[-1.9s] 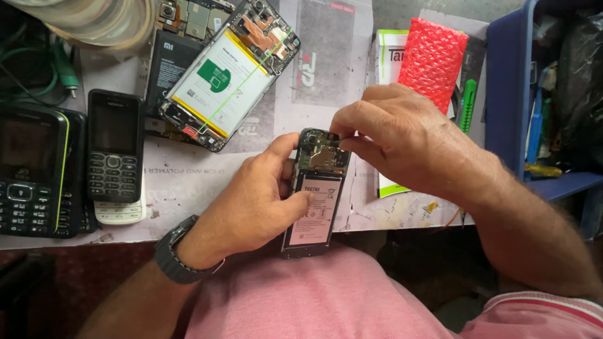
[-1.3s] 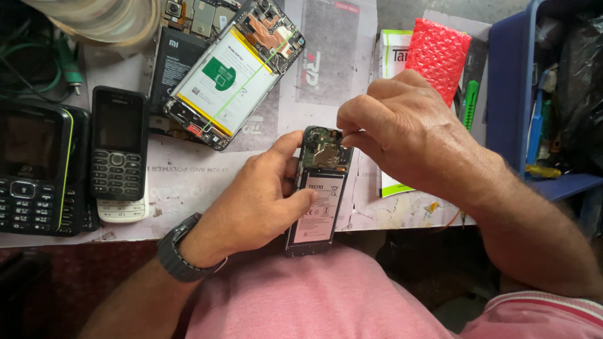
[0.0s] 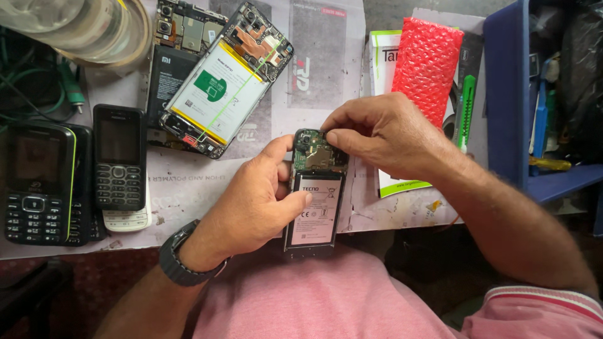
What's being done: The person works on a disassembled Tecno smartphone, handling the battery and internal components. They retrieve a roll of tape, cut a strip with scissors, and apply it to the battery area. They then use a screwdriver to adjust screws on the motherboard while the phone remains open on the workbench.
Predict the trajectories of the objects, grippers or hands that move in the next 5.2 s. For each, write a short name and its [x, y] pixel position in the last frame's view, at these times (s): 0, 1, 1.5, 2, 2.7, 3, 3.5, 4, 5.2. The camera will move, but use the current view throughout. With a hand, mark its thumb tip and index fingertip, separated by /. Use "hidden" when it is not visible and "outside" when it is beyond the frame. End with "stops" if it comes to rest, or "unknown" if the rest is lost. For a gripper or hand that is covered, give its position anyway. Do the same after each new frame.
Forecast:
opened Tecno smartphone: [317, 193] [320, 192] [321, 193] [323, 191] [321, 179] [325, 180] [324, 178] [329, 173] [329, 173]
left hand: [310, 197]/[314, 144] [314, 196]/[320, 145] [314, 197]/[315, 142] [318, 199]/[316, 142] [317, 186]/[313, 142] [326, 183]/[318, 143] [322, 176]/[291, 128] [319, 181]/[291, 105] [320, 181]/[330, 120]
right hand: [334, 137]/[326, 130] [340, 136]/[329, 135] [353, 166]/[356, 124] [352, 171]/[352, 134] [365, 183]/[372, 149] [399, 199]/[412, 168] [356, 211]/[366, 192] [347, 213]/[362, 205] [347, 209]/[361, 203]

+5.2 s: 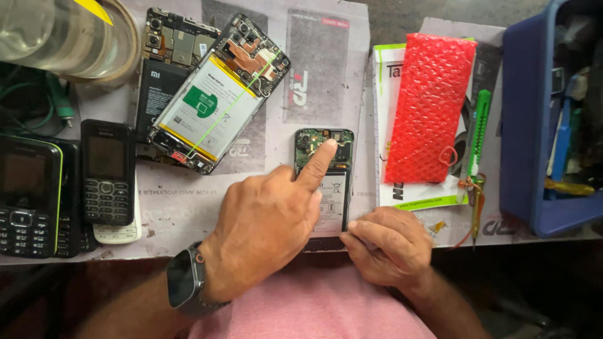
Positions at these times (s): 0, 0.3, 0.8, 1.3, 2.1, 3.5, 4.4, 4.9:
left hand: [316, 199]/[328, 139] [329, 200]/[334, 138] [298, 232]/[297, 175] [293, 234]/[290, 215] [292, 248]/[288, 243] outside outside outside
right hand: [343, 229]/[357, 224] [341, 228]/[357, 226] [345, 231]/[361, 231] [349, 230]/[365, 230] [354, 225]/[367, 228] [343, 238]/[353, 245] [365, 209]/[380, 207] [378, 198]/[392, 197]

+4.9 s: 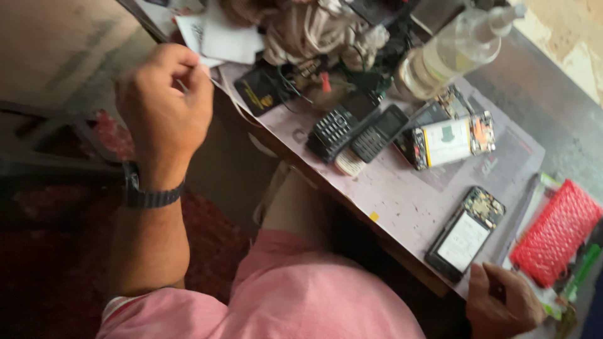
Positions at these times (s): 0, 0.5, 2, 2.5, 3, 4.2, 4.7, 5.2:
roll of clear tape: [413, 81] [413, 81] [411, 85] [541, 183] [523, 269] [519, 234] stops
clear spray bottle: [452, 52] [452, 52] hidden [450, 49] [430, 58] stops
black keypad phone with green trim: [336, 127] [336, 127] [336, 127] [336, 127] [336, 127] [336, 127] [339, 100] [346, 110]
small black keypad phone: [379, 133] [379, 133] [379, 133] [379, 133] [379, 133] [379, 133] [373, 110] [369, 135]
white keypad phone: [351, 163] [351, 163] [351, 163] [351, 163] [351, 163] [351, 163] [345, 150] hidden
larger black keypad phones: [325, 149] [325, 149] [325, 149] [325, 149] [325, 149] [325, 149] [324, 130] hidden
left hand: [200, 69]/[196, 65] [146, 46]/[134, 26] unknown
right hand: [476, 267]/[487, 272] [477, 250]/[486, 254] [406, 108]/[411, 110] [562, 215]/[556, 210] [539, 312]/[545, 306] [384, 176]/[406, 145] [355, 126]/[378, 119] [360, 150]/[386, 132]

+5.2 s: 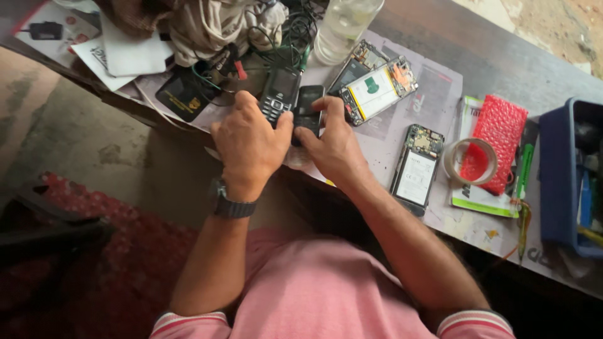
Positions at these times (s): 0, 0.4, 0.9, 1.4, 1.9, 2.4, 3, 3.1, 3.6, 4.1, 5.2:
black keypad phone with green trim: [279, 96] [283, 99] [328, 109] [338, 110] [336, 104] [364, 124] [397, 142] [402, 147] [425, 149] [484, 219] hidden
small black keypad phone: [308, 113] [331, 118] [352, 120] [366, 116] [364, 121] [358, 105] [389, 137] [394, 141] [417, 146] hidden hidden
white keypad phone: hidden hidden hidden hidden hidden [341, 111] [372, 146] [375, 152] [399, 154] [452, 220] hidden
larger black keypad phones: hidden hidden hidden hidden [346, 102] [329, 99] [356, 124] [361, 129] [393, 127] [432, 208] hidden
wooden drawer: hidden hidden hidden hidden hidden hidden [254, 158] [254, 158] [253, 162] [248, 195] [226, 221]
left hand: [290, 113]/[257, 105] [290, 119]/[258, 98] [329, 131]/[316, 103] [332, 137]/[325, 94] [320, 128]/[316, 100] [349, 147]/[347, 124] [261, 166]/[265, 162] [262, 167]/[265, 163] [256, 178]/[257, 173] [244, 205]/[248, 201] [248, 237]/[246, 226]
right hand: [301, 130]/[321, 105] [324, 137]/[345, 102] [355, 116]/[337, 102] [338, 126]/[341, 96] [355, 122]/[358, 85] [354, 124]/[349, 103] [423, 140]/[380, 112] [428, 144]/[388, 116] [453, 150]/[394, 115] [476, 219]/[415, 184] [320, 233]/[315, 196]

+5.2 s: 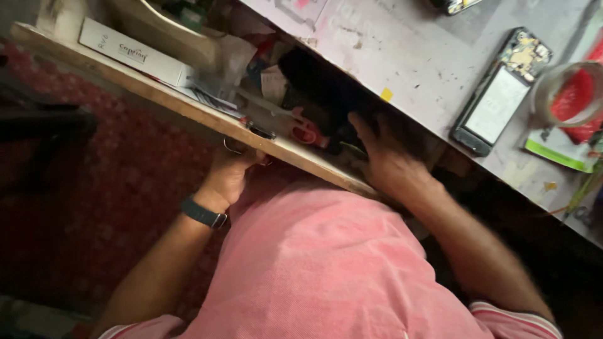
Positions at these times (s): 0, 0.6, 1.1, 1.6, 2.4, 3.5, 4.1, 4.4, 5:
roll of clear tape: [569, 94] [569, 94] [569, 94] [569, 94] [530, 131] [540, 158] [489, 169] [494, 181] [438, 177]
wooden drawer: [236, 130] [227, 133] [234, 125] [270, 90] hidden hidden hidden hidden hidden
pink-handled scissors: [290, 121] [255, 104] [359, 101] [505, 242] outside stops
left hand: [261, 154]/[260, 140] [258, 151]/[252, 135] [270, 136]/[258, 124] [253, 94]/[251, 97] [474, 205]/[463, 177] outside [564, 205]/outside [556, 210]/outside [484, 200]/[526, 166]
right hand: [349, 163]/[352, 116] [275, 115]/[272, 111] [371, 109]/[339, 110] [467, 241]/[442, 241] [602, 163]/outside outside [534, 202]/[561, 187] [555, 215]/[599, 203] [494, 206]/[523, 191]

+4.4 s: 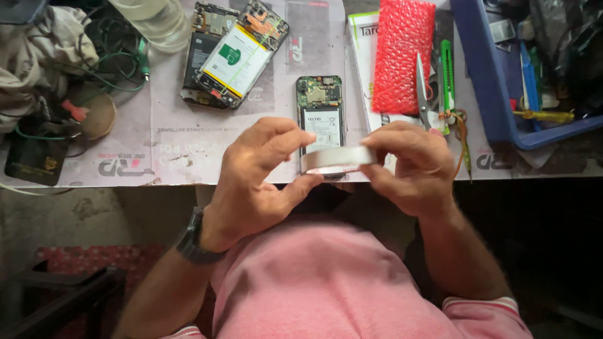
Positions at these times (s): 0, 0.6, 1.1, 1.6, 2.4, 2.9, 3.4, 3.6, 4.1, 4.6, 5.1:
roll of clear tape: [339, 159] [302, 182] [283, 186] [279, 184] [289, 188] [291, 166] [305, 186] [307, 185] [310, 185] [310, 185] [321, 195]
left hand: [317, 175]/[311, 139] [279, 195]/[264, 165] [265, 190]/[254, 175] [267, 195]/[251, 180] [269, 197]/[277, 180] [290, 189]/[261, 164] [292, 201]/[289, 191] [297, 200]/[293, 192] [302, 195]/[296, 187] [307, 196]/[294, 192] [321, 208]/[307, 205]
right hand: [361, 166]/[368, 142] [322, 186]/[319, 167] [306, 195]/[300, 172] [303, 187]/[295, 167] [303, 193]/[297, 175] [286, 208]/[294, 196] [322, 180]/[310, 161] [325, 178]/[314, 160] [329, 176]/[320, 160] [335, 178]/[321, 162] [346, 182]/[329, 164]

